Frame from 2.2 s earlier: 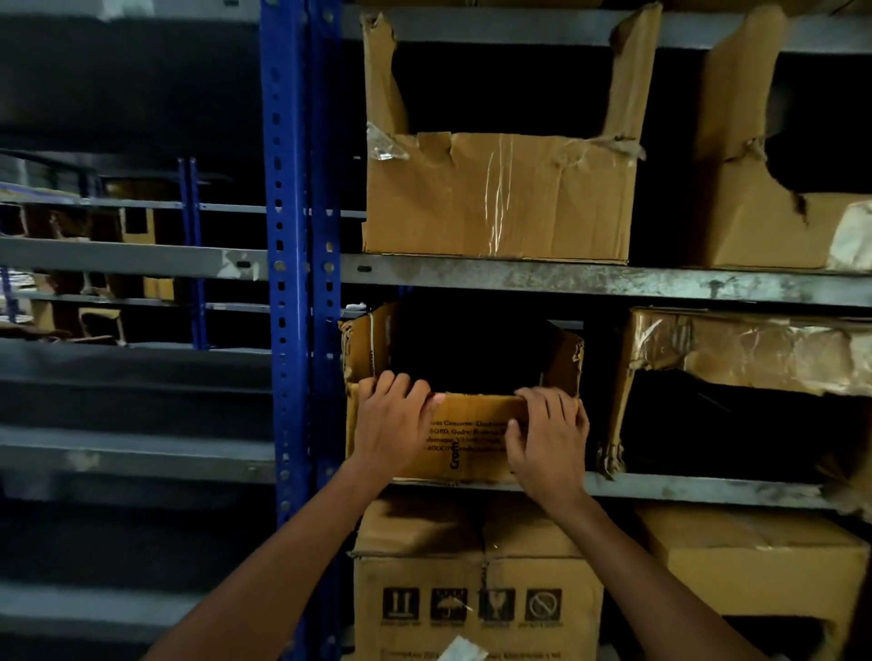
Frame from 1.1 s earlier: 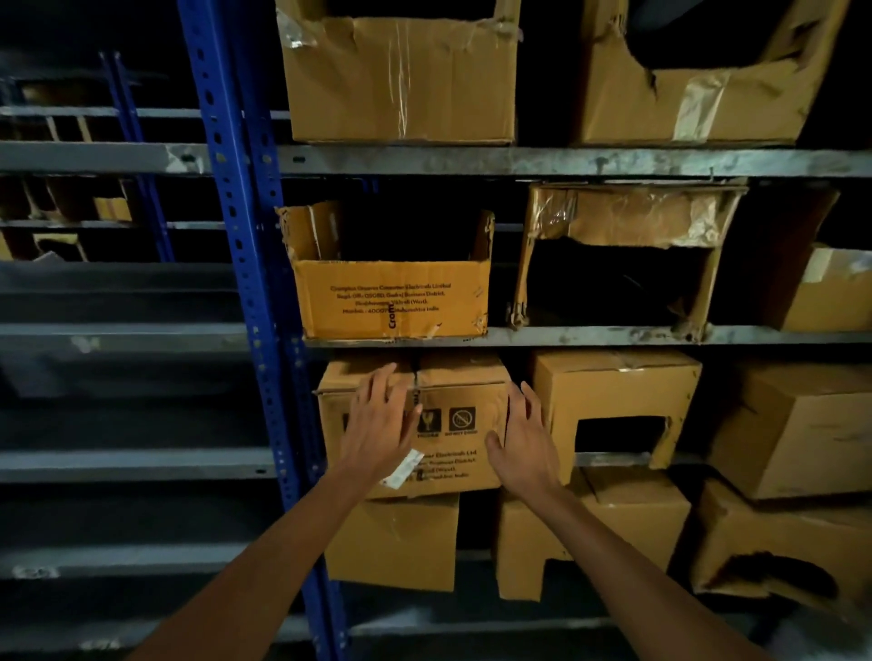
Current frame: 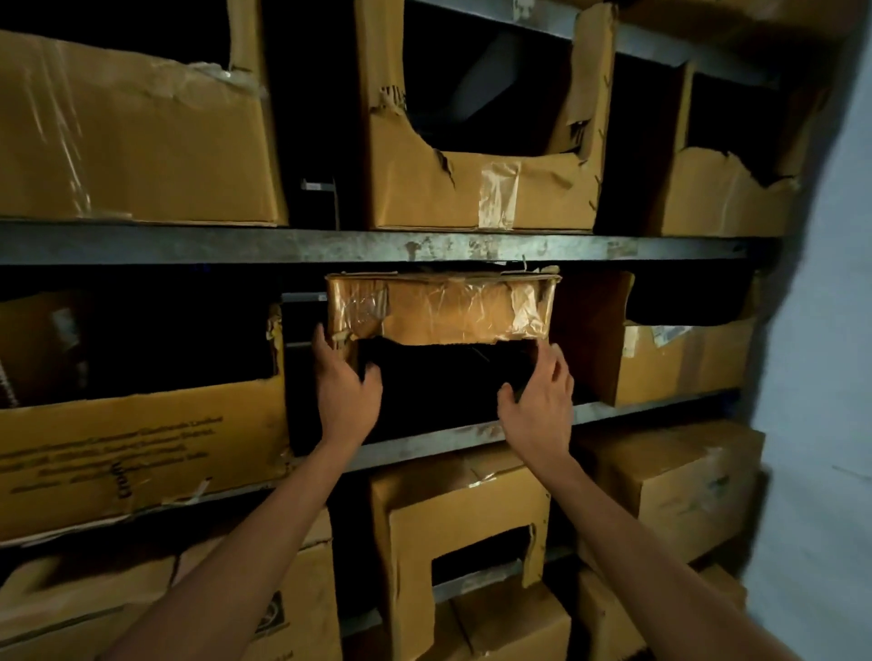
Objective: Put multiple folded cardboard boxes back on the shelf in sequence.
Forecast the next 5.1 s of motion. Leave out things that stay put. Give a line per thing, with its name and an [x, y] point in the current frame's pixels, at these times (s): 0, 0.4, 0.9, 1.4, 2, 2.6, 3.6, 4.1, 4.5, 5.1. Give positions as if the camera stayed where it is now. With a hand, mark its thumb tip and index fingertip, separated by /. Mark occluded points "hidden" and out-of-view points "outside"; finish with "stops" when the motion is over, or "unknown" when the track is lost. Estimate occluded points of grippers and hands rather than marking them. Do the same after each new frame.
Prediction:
torn taped cardboard box: [443, 341] [465, 341] [489, 358] [610, 565] hidden hidden hidden hidden hidden hidden
left hand: [372, 363]/[323, 320] [370, 371]/[365, 360] [379, 408]/[368, 393] outside unknown
right hand: [505, 385]/[540, 341] [545, 383]/[552, 368] [597, 412]/[598, 394] outside/[798, 609] unknown

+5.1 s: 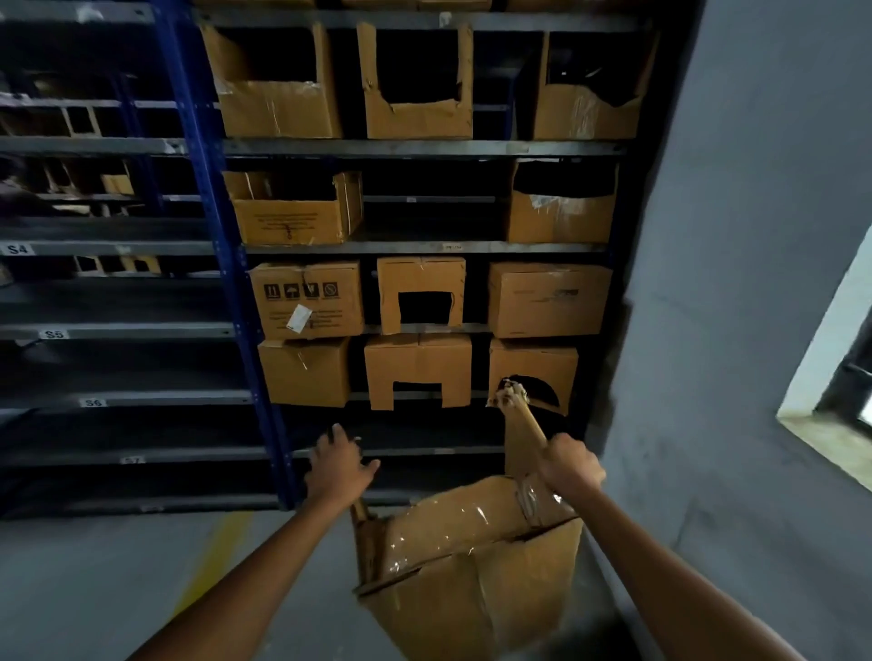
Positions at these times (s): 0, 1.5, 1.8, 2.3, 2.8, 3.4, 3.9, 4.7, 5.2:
torn taped cardboard box: [470, 552] [451, 204] [441, 200] [447, 200] [434, 218] [431, 218] [431, 218] [425, 217] [431, 212]
left hand: [378, 463]/[341, 427] [361, 176]/[350, 142] [361, 174]/[352, 147] [371, 170]/[360, 142] [375, 196]/[365, 179] [395, 203]/[369, 188] [410, 228]/[402, 232] [404, 222]/[397, 229] [407, 228]/[399, 219]
right hand: [545, 447]/[551, 457] [545, 208]/[533, 209] [523, 200]/[512, 195] [521, 202]/[512, 194] [488, 218]/[492, 211] [464, 225]/[494, 198] [474, 226]/[483, 209] [466, 218]/[473, 208] [462, 218]/[479, 206]

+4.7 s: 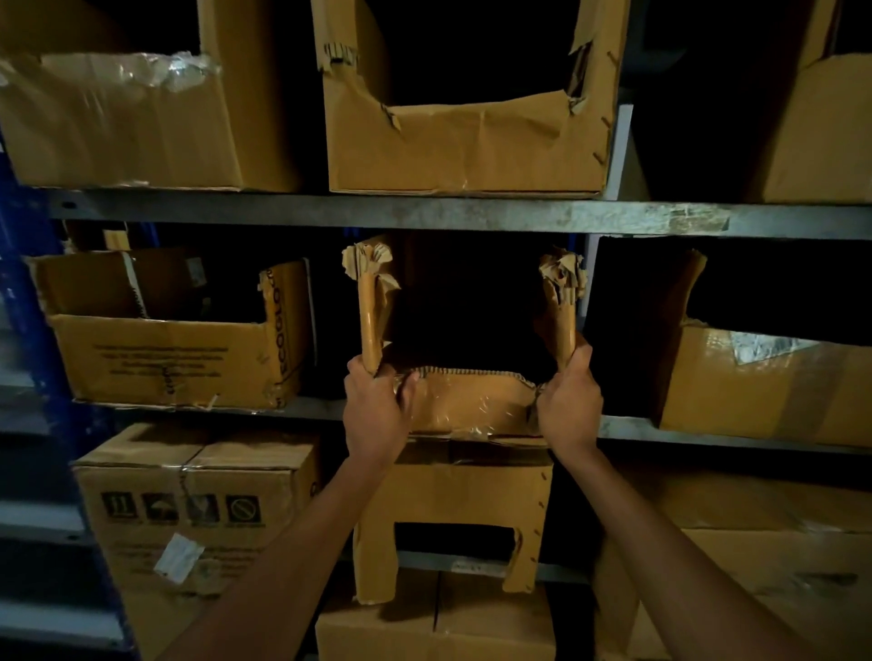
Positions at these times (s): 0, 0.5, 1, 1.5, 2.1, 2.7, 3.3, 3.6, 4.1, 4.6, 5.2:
Crompton ceiling fan box: [743, 572] [743, 572] [743, 572] [743, 572] [777, 567] [798, 601] outside outside hidden hidden hidden
left hand: [413, 376]/[398, 385] [415, 396]/[400, 370] [541, 545]/[539, 526] [600, 573]/[602, 573] [630, 524]/[634, 524] [644, 570]/[624, 559] outside outside unknown
right hand: [559, 372]/[577, 349] [553, 381]/[597, 350] [649, 517]/[651, 493] [857, 639]/[853, 616] outside outside outside unknown

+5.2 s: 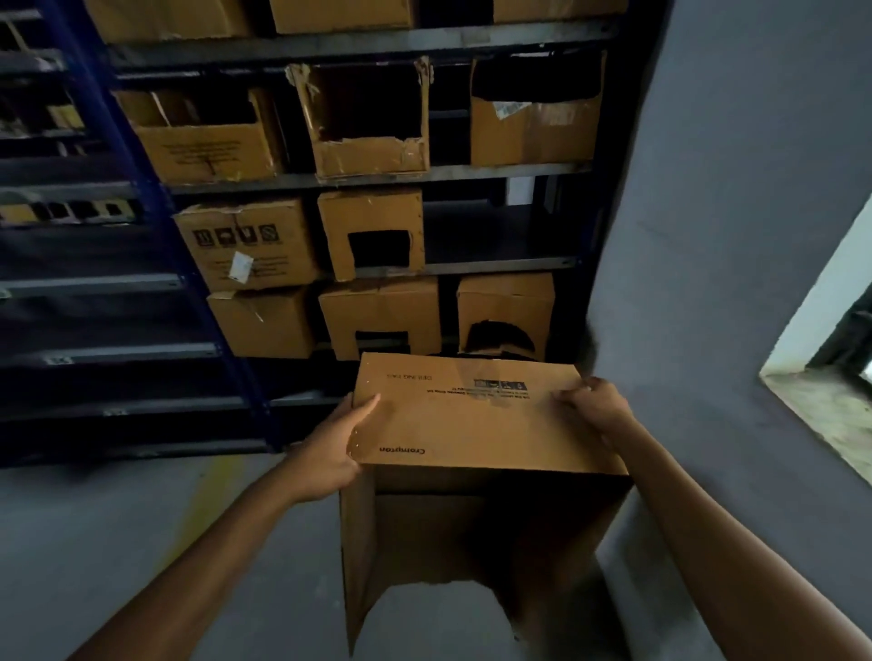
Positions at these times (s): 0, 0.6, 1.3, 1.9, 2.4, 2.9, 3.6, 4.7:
Crompton ceiling fan box: [484, 470] [376, 564] [340, 538] [314, 527] [294, 520] [291, 541] [301, 503] [372, 555]
left hand: [371, 465]/[377, 389] [382, 419]/[397, 374] [320, 439]/[355, 478] [368, 447]/[372, 437] [312, 474]/[327, 451] [301, 424]/[295, 441] [301, 370]/[283, 405] [335, 423]/[331, 421]
right hand: [555, 390]/[576, 386] [399, 434]/[385, 395] [393, 443]/[367, 425] [377, 440]/[376, 423] [373, 433]/[355, 374] [356, 404]/[374, 437] [359, 411]/[379, 428] [370, 412]/[371, 438]

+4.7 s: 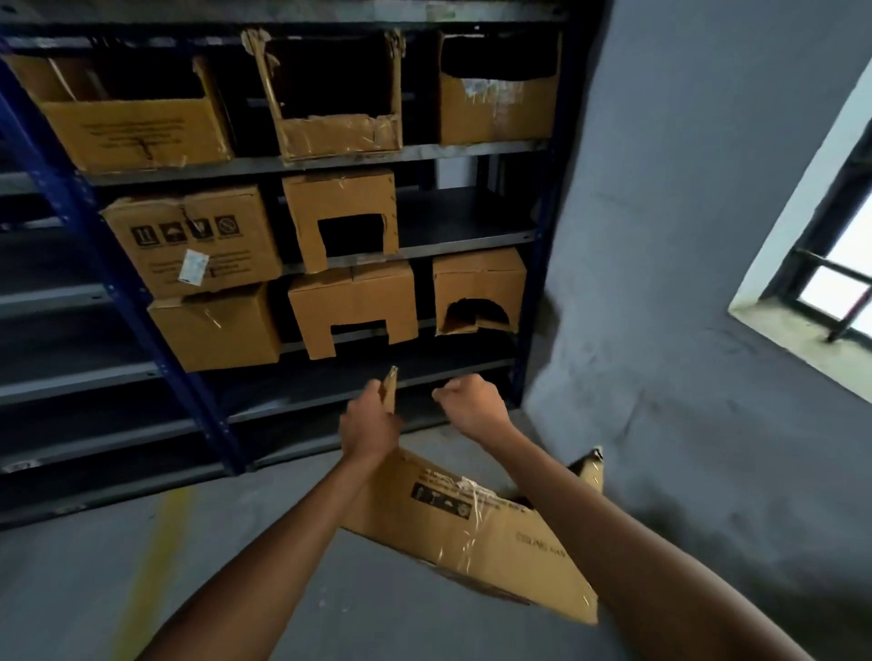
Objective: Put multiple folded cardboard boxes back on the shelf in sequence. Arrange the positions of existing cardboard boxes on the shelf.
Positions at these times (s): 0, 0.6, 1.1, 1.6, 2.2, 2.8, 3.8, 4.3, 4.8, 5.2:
Crompton ceiling fan box: [470, 525] [449, 470] [471, 325] [507, 245] [546, 249] [535, 230] [544, 236] [517, 232] [492, 231] [488, 227]
left hand: [390, 409]/[388, 406] [347, 380]/[341, 361] [355, 235]/[341, 218] [364, 143]/[369, 150] [452, 177]/[453, 184] [476, 184]/[480, 190] [502, 197]/[503, 200] [476, 196]/[474, 193] [432, 199]/[438, 210] [467, 237]/[431, 214]
right hand: [438, 388]/[445, 413] [544, 424]/[553, 421] [610, 249]/[622, 245] [684, 152]/[688, 144] [703, 169]/[706, 161] [652, 178]/[655, 171] [654, 191]/[658, 185] [602, 189]/[607, 188] [557, 222]/[564, 208] [531, 232]/[562, 214]

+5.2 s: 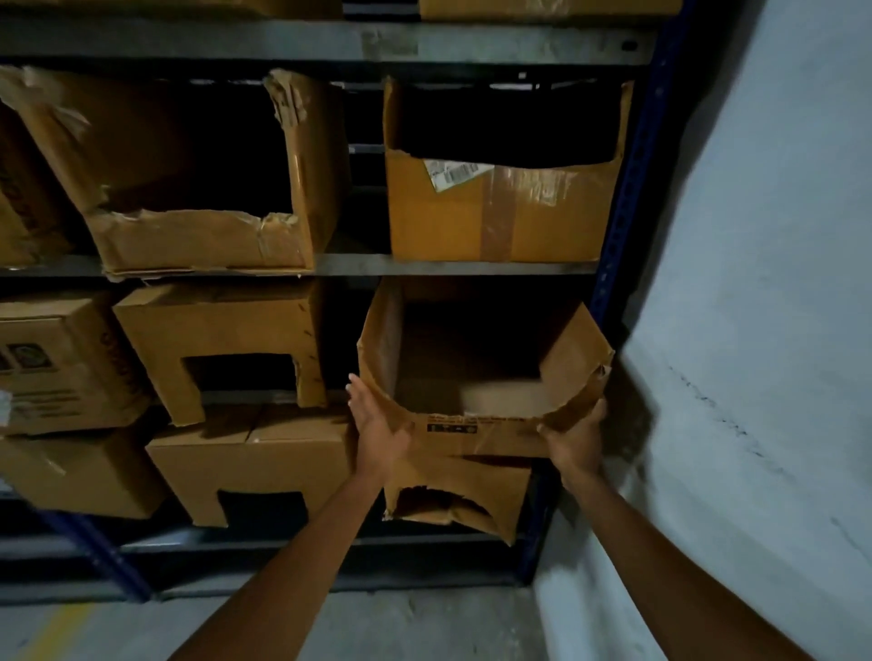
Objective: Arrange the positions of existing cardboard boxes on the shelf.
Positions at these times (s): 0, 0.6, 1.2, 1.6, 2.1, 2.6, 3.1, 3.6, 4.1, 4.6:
Crompton ceiling fan box: [480, 375] [474, 362] [479, 353] [485, 357] stops
narrow cardboard box with rectangular cutout: [225, 346] [225, 346] [225, 346] [225, 346] [225, 346] [225, 346] [225, 346] [254, 347] [256, 353] [224, 392]
left hand: [411, 422]/[350, 376] [425, 394]/[375, 375] [415, 412]/[378, 375] [345, 436]/[323, 383] [171, 489]/[134, 436] [74, 478]/[28, 420] [111, 398]/[63, 347] [189, 367]/[124, 350] [183, 373]/[157, 370] [113, 462]/[88, 451]
right hand: [535, 426]/[599, 398] [524, 390]/[577, 384] [488, 407]/[538, 383] [435, 450]/[492, 395] [377, 475]/[405, 415] [278, 454]/[295, 412] [220, 379]/[255, 348] [274, 372]/[333, 348] [295, 380]/[314, 385] [248, 475]/[273, 471]

